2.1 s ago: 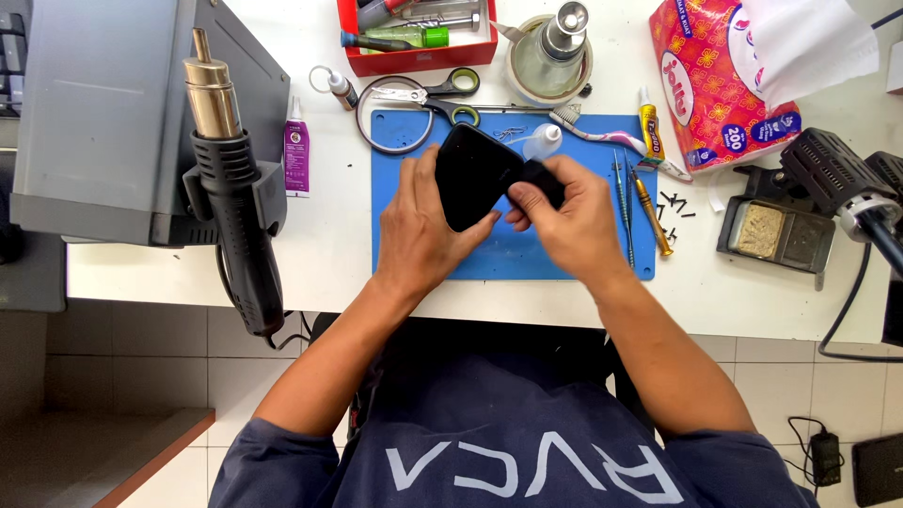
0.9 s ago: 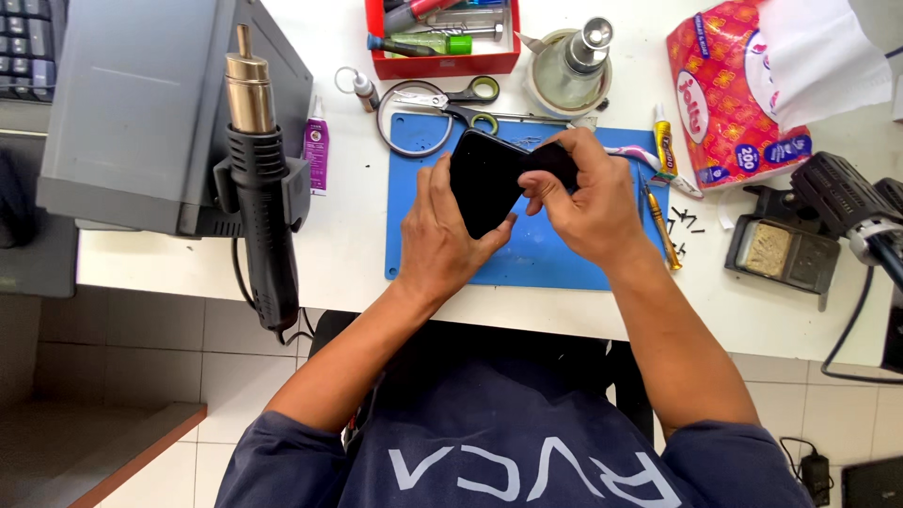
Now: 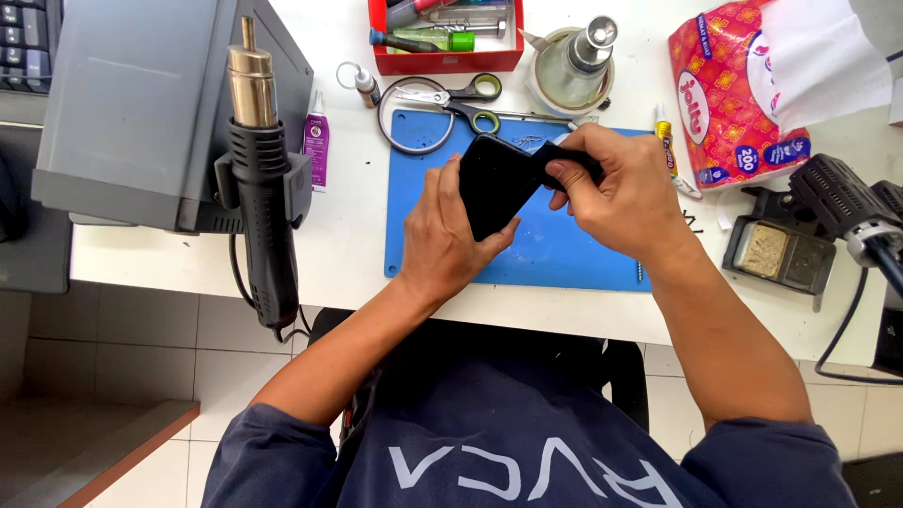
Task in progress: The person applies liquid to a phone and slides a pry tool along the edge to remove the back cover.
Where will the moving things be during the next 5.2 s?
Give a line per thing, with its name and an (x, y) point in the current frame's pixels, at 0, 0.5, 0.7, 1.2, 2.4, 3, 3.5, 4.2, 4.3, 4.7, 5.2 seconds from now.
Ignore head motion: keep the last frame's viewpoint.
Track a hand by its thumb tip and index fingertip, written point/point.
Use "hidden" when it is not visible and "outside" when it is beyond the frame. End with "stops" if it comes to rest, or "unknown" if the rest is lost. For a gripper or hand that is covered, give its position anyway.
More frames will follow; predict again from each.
black smartphone: (497, 185) (504, 187) (504, 187) (509, 187) (486, 175) (483, 185) (475, 191) (477, 193) (477, 192) (476, 192) (479, 182)
thin black pry card: (566, 165) (550, 166) (536, 166) (535, 165) (555, 175) (553, 185) (524, 190) (518, 203) (517, 205) (518, 210) (532, 188)
left hand: (514, 215)/(458, 148) (518, 218)/(466, 152) (518, 219)/(468, 153) (518, 220)/(473, 154) (512, 223)/(448, 140) (495, 234)/(450, 145) (489, 239)/(439, 166) (484, 241)/(443, 165) (483, 240)/(442, 166) (487, 236)/(441, 164) (486, 231)/(446, 154)
right hand: (554, 160)/(557, 176) (556, 159)/(554, 169) (558, 159)/(551, 168) (551, 160)/(557, 171) (526, 170)/(531, 175) (521, 178)/(519, 188) (512, 181)/(507, 202) (505, 197)/(505, 213) (504, 197)/(504, 216) (502, 204)/(500, 221) (558, 164)/(597, 134)

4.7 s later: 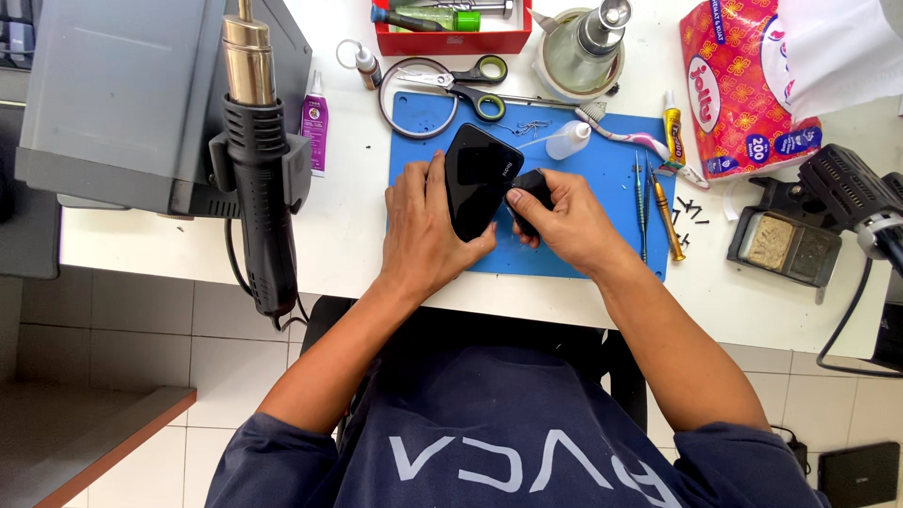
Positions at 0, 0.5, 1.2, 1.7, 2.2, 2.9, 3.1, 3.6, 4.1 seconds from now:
black smartphone: (480, 179) (483, 169) (482, 155) (480, 157) (478, 159) (479, 172) (491, 171) (476, 179) (476, 174)
thin black pry card: (529, 198) (546, 174) (546, 174) (546, 174) (546, 174) (546, 174) (565, 191) (546, 184) (522, 180)
small clear squeeze bottle: (567, 140) (567, 140) (550, 200) (547, 194) (572, 173) (587, 149) stops
left hand: (490, 225)/(445, 150) (490, 220)/(450, 139) (488, 202)/(444, 126) (487, 202)/(442, 130) (489, 206)/(442, 134) (492, 215)/(441, 146) (502, 217)/(455, 145) (487, 233)/(442, 154) (478, 224)/(434, 160)
right hand: (506, 192)/(504, 209) (566, 151)/(606, 121) (525, 202)/(544, 183) (522, 188)/(544, 180) (560, 177)/(569, 153) (583, 187)/(597, 181) (529, 186)/(531, 184) (514, 175)/(512, 188) (510, 171)/(509, 186)

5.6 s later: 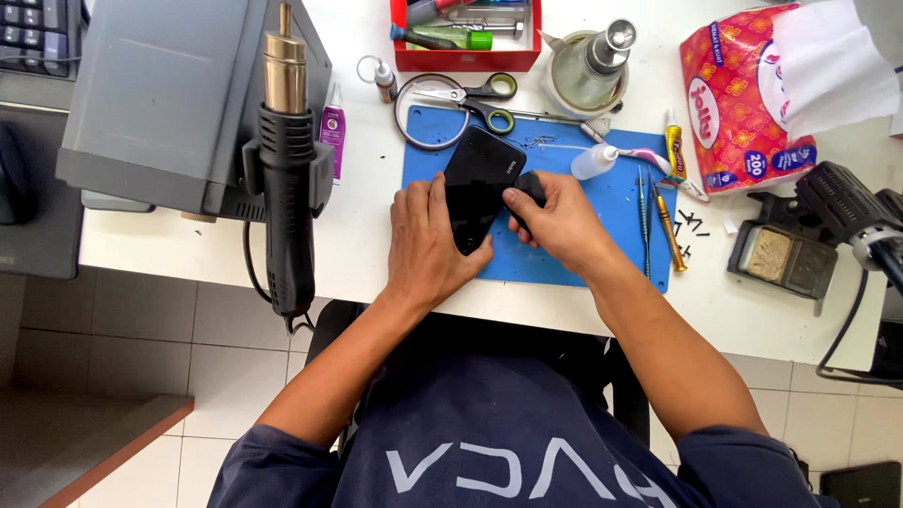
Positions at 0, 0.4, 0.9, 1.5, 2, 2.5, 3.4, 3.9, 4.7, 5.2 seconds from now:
black smartphone: (480, 188) (477, 185) (477, 182) (471, 175) (459, 167) (466, 161) (468, 159) (465, 170) (482, 201) (491, 199)
thin black pry card: (528, 192) (526, 194) (508, 223) (509, 213) (503, 216) (517, 211) (517, 201) (523, 203) (527, 200) (544, 195)
left hand: (483, 239)/(442, 176) (484, 238)/(442, 174) (480, 240)/(437, 169) (478, 244)/(432, 157) (477, 239)/(417, 151) (487, 241)/(414, 141) (489, 181)/(393, 112) (481, 179)/(403, 101) (506, 233)/(504, 166) (502, 227)/(518, 165)
right hand: (506, 189)/(508, 212) (508, 181)/(510, 201) (481, 221)/(492, 237) (492, 216)/(490, 227) (486, 223)/(486, 237) (495, 210)/(493, 227) (509, 211)/(520, 225) (524, 211)/(535, 220) (539, 213)/(546, 214) (546, 199)/(550, 202)

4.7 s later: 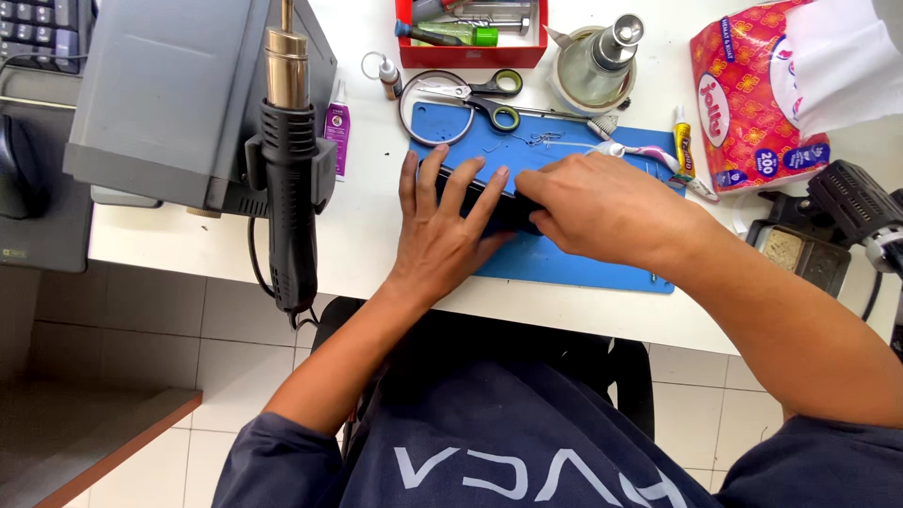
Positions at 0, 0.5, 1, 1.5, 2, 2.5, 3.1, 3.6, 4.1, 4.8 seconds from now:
black smartphone: (483, 200) (493, 198) (497, 200) (502, 199) (503, 198) (490, 197) (488, 197) (491, 196) (498, 187) (504, 186)
thin black pry card: (525, 199) (553, 193) (562, 205) (581, 235) (595, 217) (585, 223) (577, 230) (570, 240) (579, 221) (587, 208)
left hand: (507, 233)/(505, 165) (503, 227)/(519, 164) (509, 226)/(518, 165) (508, 226)/(519, 161) (506, 220)/(515, 180) (495, 214)/(502, 195) (484, 217)/(498, 195) (485, 214)/(500, 189) (494, 221)/(506, 167) (505, 217)/(502, 150)
right hand: (540, 213)/(547, 213) (546, 198)/(551, 202) (564, 211)/(579, 216) (576, 237)/(570, 241) (579, 209)/(573, 216) (571, 219)/(568, 219) (563, 224)/(561, 225) (553, 228)/(554, 238) (558, 220)/(561, 226) (558, 211)/(556, 217)

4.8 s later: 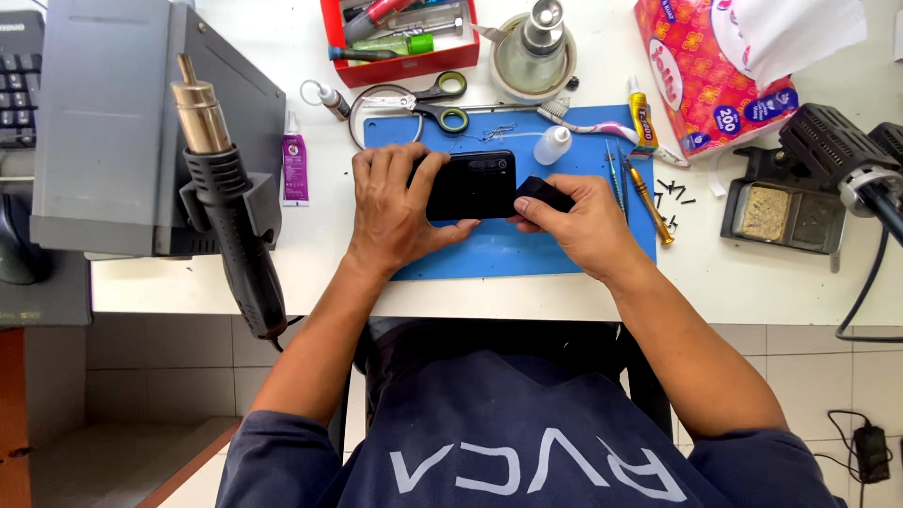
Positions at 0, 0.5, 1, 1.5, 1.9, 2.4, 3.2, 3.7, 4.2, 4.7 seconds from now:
black smartphone: (459, 186) (450, 171) (447, 156) (445, 153) (452, 167) (464, 176) (472, 171) (465, 179) stops
thin black pry card: (545, 195) (531, 182) (529, 146) (501, 163) (506, 187) (526, 199) (531, 199) (517, 199) (499, 205) (503, 215)
left hand: (468, 216)/(446, 153) (472, 198)/(423, 144) (461, 202)/(404, 139) (458, 199)/(393, 142) (465, 213)/(413, 148) (467, 228)/(434, 155) (469, 219)/(436, 148) (464, 217)/(431, 156) (452, 213)/(428, 160) (446, 226)/(425, 163)
right hand: (516, 203)/(516, 209) (503, 174)/(505, 186) (507, 139)/(511, 146) (478, 161)/(482, 177) (479, 188)/(485, 200) (499, 195)/(497, 206) (511, 198)/(505, 203) (496, 199)/(497, 202) (480, 202)/(484, 200) (477, 209)/(487, 209)

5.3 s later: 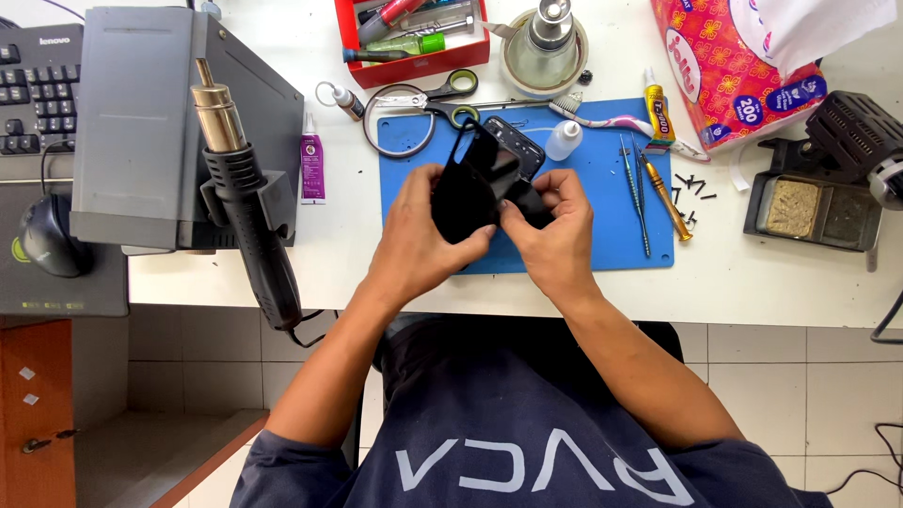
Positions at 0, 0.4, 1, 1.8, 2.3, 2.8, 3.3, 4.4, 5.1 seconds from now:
black smartphone: (481, 183) (488, 185) (488, 186) (488, 189) (487, 189) (488, 191) (463, 203) (453, 216) (451, 217)
thin black pry card: (528, 203) (532, 205) (534, 202) (533, 202) (532, 202) (532, 201) (519, 187) (568, 212) (568, 212)
left hand: (489, 232)/(447, 173) (500, 227)/(445, 173) (487, 246)/(448, 166) (492, 247)/(449, 154) (492, 249)/(452, 154) (490, 244)/(452, 154) (454, 218)/(428, 173) (460, 248)/(422, 209) (451, 271)/(447, 244)
right hand: (506, 204)/(530, 195) (509, 209)/(542, 183) (504, 204)/(540, 179) (508, 204)/(540, 177) (506, 203)/(541, 178) (507, 203)/(539, 176) (501, 198)/(511, 166) (468, 280)/(486, 236) (488, 258)/(484, 228)

